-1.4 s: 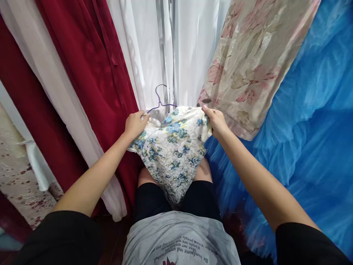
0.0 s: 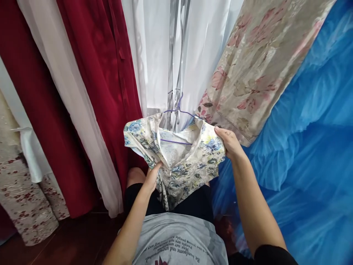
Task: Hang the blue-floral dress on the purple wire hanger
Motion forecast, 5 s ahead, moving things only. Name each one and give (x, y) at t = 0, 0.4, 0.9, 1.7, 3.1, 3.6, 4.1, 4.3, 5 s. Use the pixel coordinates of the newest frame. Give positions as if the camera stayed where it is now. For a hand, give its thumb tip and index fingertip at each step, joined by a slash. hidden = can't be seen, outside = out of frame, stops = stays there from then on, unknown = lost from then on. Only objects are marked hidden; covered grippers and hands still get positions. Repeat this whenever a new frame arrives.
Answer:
blue-floral dress: (176, 163) (176, 159) (176, 159) (179, 158) (175, 154) (177, 152) (182, 163) (193, 163) (186, 183)
right hand: (215, 128)/(213, 134) (188, 163)/(186, 170) (179, 170)/(180, 179) (182, 175)/(178, 182) (179, 153)/(176, 160) (179, 160)/(176, 167) (201, 158)/(200, 162) (212, 159)/(209, 158) (191, 177)/(185, 167)

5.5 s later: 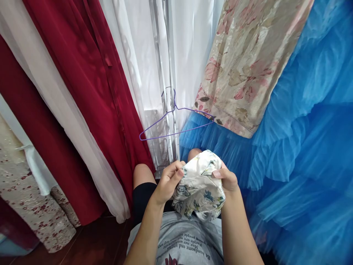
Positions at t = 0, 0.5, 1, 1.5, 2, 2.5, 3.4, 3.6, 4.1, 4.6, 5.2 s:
blue-floral dress: (200, 185) (200, 181) (169, 159) (176, 160) (180, 154) (177, 154) hidden hidden hidden (161, 160) (164, 159)
purple wire hanger: (175, 119) (175, 119) (175, 119) (173, 118) (171, 116) (172, 119) hidden hidden hidden hidden (167, 122)
left hand: (183, 171)/(180, 180) (178, 180)/(170, 180) (140, 139)/(140, 141) (157, 125)/(155, 121) (144, 124)/(144, 128) (136, 135)/(136, 137) unknown
right hand: (211, 173)/(202, 162) (223, 167)/(218, 155) (189, 134)/(190, 136) (200, 130)/(199, 125) (208, 118)/(204, 121) (218, 121)/(205, 126) unknown

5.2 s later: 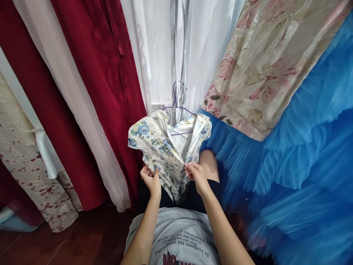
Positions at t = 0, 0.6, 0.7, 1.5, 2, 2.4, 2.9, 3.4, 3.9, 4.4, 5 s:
blue-floral dress: (170, 153) (173, 151) (172, 150) (173, 150) (169, 142) (178, 155) (187, 173) (204, 179) (198, 160) (178, 155) (177, 150)
left hand: (159, 165)/(150, 165) (177, 171)/(176, 175) (177, 171)/(176, 175) (168, 127)/(170, 119) (135, 107)/(136, 109) unknown
right hand: (185, 163)/(186, 169) (179, 156)/(178, 160) (180, 148)/(178, 152) (178, 115)/(179, 121) (178, 139)/(179, 143) (185, 151)/(184, 157) (194, 149)/(184, 156) (203, 161)/(206, 164) (225, 123)/(227, 125) (196, 119)/(193, 116) (196, 116)/(194, 120)

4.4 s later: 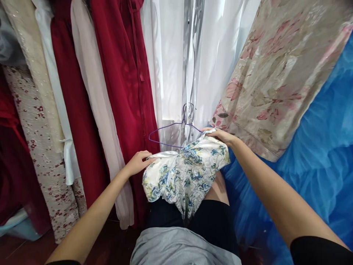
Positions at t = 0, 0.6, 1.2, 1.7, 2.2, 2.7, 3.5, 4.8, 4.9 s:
blue-floral dress: (186, 171) (186, 165) (185, 157) (155, 207) (152, 198) (163, 190) (196, 169) (194, 166) (194, 164)
purple wire hanger: (182, 132) (183, 128) (177, 119) (156, 141) (155, 144) (163, 145) (210, 124) (198, 134) (198, 134)
left hand: (157, 159)/(154, 164) (159, 125)/(156, 125) (167, 124)/(166, 124) (177, 122)/(174, 126) (177, 121)/(176, 125) (177, 123)/(176, 127) (164, 144)/(170, 144) (182, 189)/(176, 180) (189, 190)/(190, 183)
right hand: (205, 136)/(202, 133) (205, 134)/(203, 137) (210, 125)/(213, 130) (182, 149)/(180, 128) (201, 137)/(202, 144) (221, 153)/(220, 154) (255, 136)/(247, 141) (195, 185)/(193, 194) (194, 187)/(192, 195)

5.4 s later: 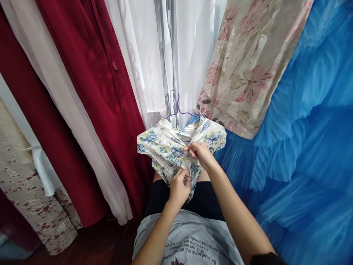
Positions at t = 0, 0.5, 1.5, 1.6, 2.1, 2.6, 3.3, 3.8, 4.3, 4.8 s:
blue-floral dress: (179, 153) (180, 150) (185, 151) (186, 155) (199, 176) (201, 184) (203, 169) (186, 157) (178, 152) (173, 149)
purple wire hanger: (179, 119) (179, 119) (179, 119) (179, 119) (179, 119) (179, 119) (179, 119) (179, 119) (174, 120) (172, 118)
left hand: (187, 180)/(189, 181) (189, 177)/(190, 177) (141, 145)/(141, 148) (149, 153)/(150, 155) (186, 156)/(188, 156) (196, 182)/(198, 187) (182, 182)/(185, 186) (150, 154)/(153, 152) (139, 142)/(140, 140) (125, 127)/(129, 126)
right hand: (189, 147)/(186, 152) (188, 124)/(183, 127) (174, 154)/(172, 159) (187, 155)/(184, 158) (194, 155)/(191, 159) (210, 170)/(203, 162) (232, 127)/(229, 126) (200, 119)/(200, 120) (196, 123)/(192, 124) (192, 123)/(186, 125)

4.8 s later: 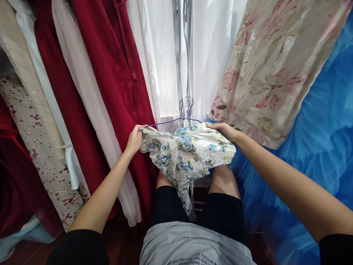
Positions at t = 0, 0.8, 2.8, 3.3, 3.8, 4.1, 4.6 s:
blue-floral dress: (186, 153) (193, 160) (176, 166) (182, 161) (184, 163) (184, 157) (188, 158)
purple wire hanger: (186, 122) (193, 120) hidden (184, 128) stops
left hand: (141, 130)/(145, 129) (174, 125)/(172, 123) unknown
right hand: (207, 127)/(200, 130) (226, 130)/(223, 133) (188, 164)/(191, 170) (194, 174)/(202, 182) (194, 185)/(198, 183) (193, 179)/(201, 184) (195, 191)/(205, 193)

